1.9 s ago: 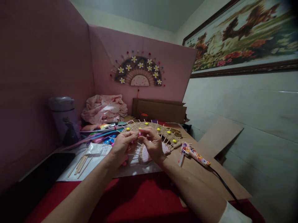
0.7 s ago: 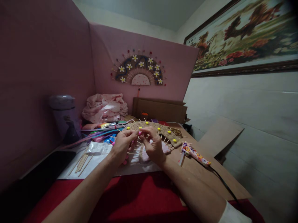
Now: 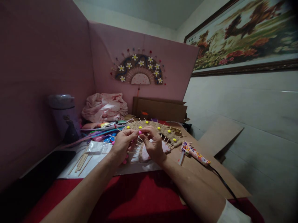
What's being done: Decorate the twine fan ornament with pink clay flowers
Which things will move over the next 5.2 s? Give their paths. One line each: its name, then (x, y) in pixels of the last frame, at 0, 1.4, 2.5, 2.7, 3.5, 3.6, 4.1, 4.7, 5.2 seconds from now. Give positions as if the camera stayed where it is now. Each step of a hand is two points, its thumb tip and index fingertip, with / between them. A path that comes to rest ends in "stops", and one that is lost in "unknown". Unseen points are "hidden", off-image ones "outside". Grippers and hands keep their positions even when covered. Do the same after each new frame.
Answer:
pink clay petal: (140, 133) (140, 133) (139, 127) (134, 126) (130, 129) stops
left hand: (141, 131)/(138, 137) (141, 131)/(138, 137) (120, 114)/(120, 117) unknown
right hand: (141, 134)/(140, 133) (141, 133)/(140, 134) (139, 126)/(140, 127) (133, 126)/(133, 126) (129, 128)/(129, 129) (129, 128)/(130, 129) (129, 128)/(129, 130) (133, 135)/(127, 130) (129, 134)/(126, 129)

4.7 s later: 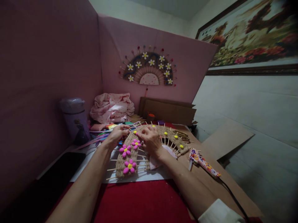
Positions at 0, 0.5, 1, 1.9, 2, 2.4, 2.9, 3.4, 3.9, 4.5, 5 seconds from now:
right hand: (141, 139)/(136, 134) (137, 139)/(134, 133) (140, 135)/(137, 134) (139, 137)/(136, 133) (139, 138)/(135, 133) (141, 136)/(136, 133) (140, 137)/(136, 137) (136, 135)/(139, 136) (136, 135)/(138, 134) (140, 136)/(136, 133) (144, 132)/(139, 128)

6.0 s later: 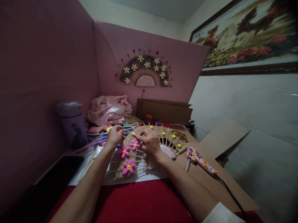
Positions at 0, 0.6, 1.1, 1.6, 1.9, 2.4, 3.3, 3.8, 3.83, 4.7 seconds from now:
small pink clay piece: hidden hidden hidden hidden (136, 129) (142, 133) (143, 137) (143, 132) stops
left hand: (123, 130)/(124, 129) (121, 123)/(122, 128) (120, 122)/(120, 128) (122, 121)/(122, 118) (138, 126)/(137, 127) (143, 132)/(141, 131) (143, 134)/(140, 132) (143, 131)/(141, 132) (143, 130)/(141, 133) (145, 131)/(140, 137)
right hand: (138, 141)/(134, 135) (140, 140)/(135, 136) (140, 140)/(134, 137) (139, 140)/(133, 134) (143, 134)/(141, 130) (144, 135)/(141, 135) (141, 137)/(141, 138) (143, 132)/(144, 130) (143, 133)/(145, 131) (142, 135)/(141, 134)

